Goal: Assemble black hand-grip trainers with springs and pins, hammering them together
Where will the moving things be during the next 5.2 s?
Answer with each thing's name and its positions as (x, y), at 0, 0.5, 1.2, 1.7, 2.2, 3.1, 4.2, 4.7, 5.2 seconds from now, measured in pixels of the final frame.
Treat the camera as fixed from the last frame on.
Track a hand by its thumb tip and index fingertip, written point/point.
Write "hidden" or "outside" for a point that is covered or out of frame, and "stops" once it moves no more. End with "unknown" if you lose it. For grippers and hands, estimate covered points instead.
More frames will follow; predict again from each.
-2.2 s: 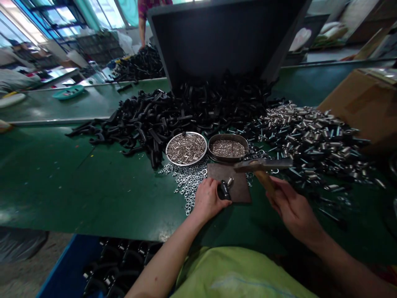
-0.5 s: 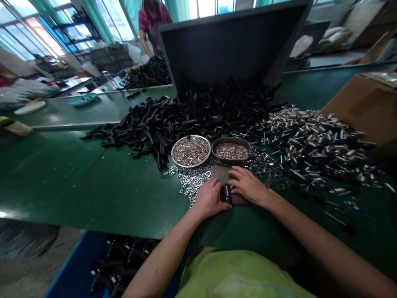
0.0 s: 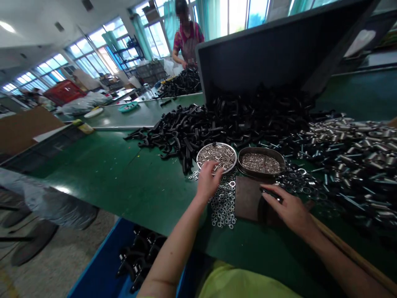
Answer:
wooden-handled hammer: (326, 233) (326, 233) (326, 233) (326, 233) (326, 233) hidden hidden (365, 255) (305, 212)
black grip handle with spring and adjuster: (267, 205) (271, 213) (267, 228) (264, 222) (264, 223) (256, 208) (258, 213) stops
black hooked grip handle: hidden (186, 169) (243, 207) (245, 205) (247, 217) (241, 207) (239, 204) (243, 203) (245, 200)
left hand: (222, 169)/(221, 164) (186, 162)/(184, 162) (277, 225)/(253, 201) (269, 222)/(247, 180) (270, 236)/(254, 197) (216, 167)/(217, 168) (246, 197)/(244, 200) (251, 196)/(248, 197) (253, 202)/(250, 198)
right hand: (263, 194)/(259, 189) (265, 200)/(267, 201) (265, 208)/(261, 211) (264, 202)/(255, 211) (254, 208)/(255, 213) (222, 164)/(220, 167) (251, 188)/(248, 186) (328, 234)/(333, 234) (284, 199)/(275, 192)

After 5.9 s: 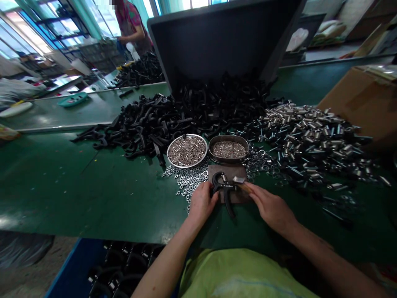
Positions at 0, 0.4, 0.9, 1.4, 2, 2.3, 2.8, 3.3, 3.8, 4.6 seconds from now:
wooden-handled hammer: (267, 201) (298, 206) (271, 187) (271, 187) hidden hidden hidden (300, 213) (267, 186) (283, 196)
black grip handle with spring and adjuster: (228, 198) (211, 185) (217, 184) (219, 189) (219, 189) (219, 189) (220, 184) (218, 189) (216, 195) (220, 186)
black hooked grip handle: (214, 190) (226, 193) (234, 194) stops
left hand: (215, 193)/(214, 187) (226, 190)/(226, 184) (227, 188)/(226, 179) (226, 157)/(225, 154) (226, 148)/(226, 148) (221, 157)/(219, 159) (230, 183)/(226, 183) (231, 182)/(227, 183) (232, 183)/(226, 181) (224, 192)/(219, 188)
right hand: (251, 195)/(243, 184) (264, 178)/(261, 173) (237, 152)/(237, 153) (241, 148)/(238, 147) (232, 170)/(231, 172) (232, 170)/(230, 172) (235, 172)/(231, 169) (283, 203)/(286, 201) (257, 179)/(248, 167) (270, 191)/(258, 176)

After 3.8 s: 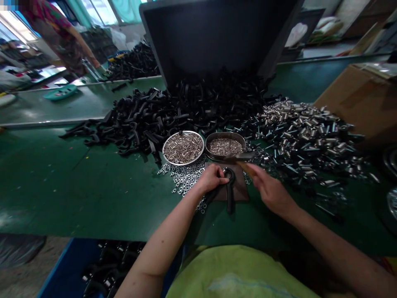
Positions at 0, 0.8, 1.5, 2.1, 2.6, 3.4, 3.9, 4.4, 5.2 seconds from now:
wooden-handled hammer: (264, 184) (279, 195) (288, 207) (297, 205) stops
black grip handle with spring and adjuster: (212, 193) (217, 183) (211, 182) (132, 193) (133, 198) stops
black hooked grip handle: (230, 190) (229, 191) (223, 190) (145, 200) (147, 195) stops
black grip handle: hidden hidden hidden hidden hidden (172, 184) (161, 187) (181, 186) (202, 197)
silver coil spring: hidden hidden hidden hidden hidden hidden hidden (233, 189) (224, 192)
left hand: (228, 180)/(223, 179) (220, 190)/(215, 186) (212, 186)/(210, 186) (137, 191)/(133, 192) (181, 172)/(180, 171) (183, 179)/(181, 176) (165, 185)/(168, 179) (175, 187)/(182, 182) (220, 196)/(220, 191)
right hand: (254, 177)/(245, 165) (266, 189)/(254, 174) (266, 195)/(259, 183) (247, 133)/(244, 129) (237, 117)/(233, 115) (285, 127)/(287, 137) (269, 142)/(266, 143) (234, 181)/(231, 184) (221, 192)/(221, 189)

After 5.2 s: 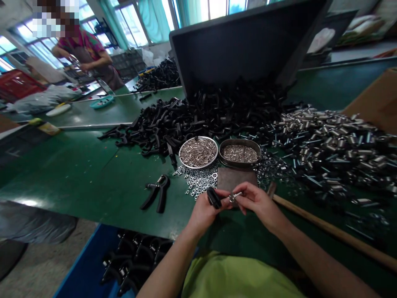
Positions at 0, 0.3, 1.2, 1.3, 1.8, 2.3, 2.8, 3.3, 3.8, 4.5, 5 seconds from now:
black grip handle: (214, 199) (219, 202) (239, 213) (236, 213) (234, 205) (239, 205) (232, 202) (228, 196) (226, 196) (224, 197) (223, 197)
silver coil spring: (236, 196) (237, 193) (245, 193) (243, 193) (239, 185) (243, 188) (236, 185) (225, 181) (223, 179) (220, 176) (221, 176)
adjusting screw with black knob: hidden hidden hidden hidden hidden hidden hidden (269, 159) (232, 191) stops
left hand: (232, 200)/(232, 196) (233, 200)/(232, 196) (256, 216)/(246, 212) (251, 211)/(242, 210) (238, 188)/(244, 199) (245, 194)/(245, 205) (226, 184)/(242, 199) (227, 184)/(226, 195) unknown
right hand: (234, 196)/(233, 194) (236, 193)/(235, 188) (250, 182)/(245, 181) (266, 175)/(262, 176) (262, 177)/(260, 180) (244, 194)/(243, 196) (274, 146)/(263, 143) (269, 160)/(268, 156) (233, 192)/(231, 187) (235, 190)/(230, 188) (238, 197)/(231, 193)

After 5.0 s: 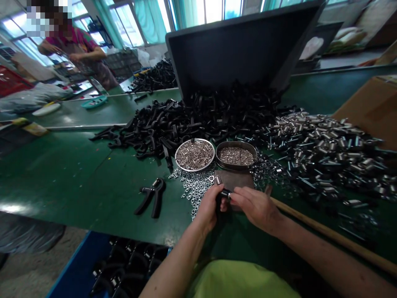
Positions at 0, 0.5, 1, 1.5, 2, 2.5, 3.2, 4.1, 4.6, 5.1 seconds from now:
black grip handle: (220, 201) (226, 201) (222, 199) (222, 198) (225, 199) (223, 193) (231, 197) (232, 197) (234, 197) (226, 191)
silver coil spring: (218, 180) (223, 181) (214, 180) (214, 179) (216, 180) (225, 178) hidden hidden (238, 186) (234, 183)
adjusting screw with black knob: (230, 195) (239, 197) (233, 193) (234, 192) (234, 194) (229, 190) hidden hidden hidden hidden
left hand: (225, 185)/(223, 193) (229, 187)/(230, 193) (221, 183)/(222, 192) (222, 185)/(224, 189) (223, 186)/(224, 189) (236, 196)/(220, 186) (237, 206)/(227, 190) (236, 205)/(230, 187) (238, 205)/(234, 186) (235, 194)/(227, 181)
right hand: (235, 201)/(229, 198) (240, 187)/(232, 188) (233, 195)/(227, 190) (233, 191)/(228, 185) (235, 191)/(229, 189) (230, 184)/(228, 190) (204, 156)/(199, 157) (232, 189)/(231, 190) (251, 155)/(250, 157) (246, 154)/(244, 155)

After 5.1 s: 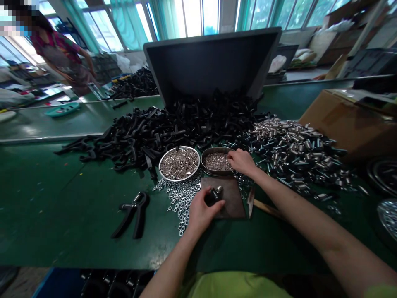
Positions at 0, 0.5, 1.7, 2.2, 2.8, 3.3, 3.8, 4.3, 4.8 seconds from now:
wooden-handled hammer: (274, 213) (274, 213) (294, 225) (263, 202) (289, 230) (281, 230) stops
black grip handle: (212, 199) (213, 206) (219, 204) (219, 204) (214, 199) (234, 211) (233, 213) (230, 209) (227, 223)
black hooked grip handle: hidden hidden hidden hidden hidden hidden (153, 167) (160, 183) (205, 207)
silver coil spring: (220, 190) (213, 185) (224, 195) (225, 193) (219, 184) (229, 189) (230, 192) (225, 186) (220, 193)
adjusting screw with black knob: hidden (204, 193) hidden hidden hidden (236, 201) (236, 202) (240, 198) (238, 210)
left hand: (221, 202)/(213, 189) (201, 189)/(211, 193) (225, 216)/(216, 199) (224, 216)/(216, 198) (227, 206)/(212, 193) (155, 165)/(162, 160) (151, 159)/(156, 159) (170, 181)/(166, 175) (229, 219)/(212, 199)
right hand: (229, 160)/(228, 161) (219, 193)/(220, 195) (271, 209)/(270, 206) (250, 199)/(239, 187) (263, 212)/(260, 199) (228, 200)/(227, 197) (227, 200)/(227, 199) (228, 194)/(224, 194) (224, 204)/(220, 207)

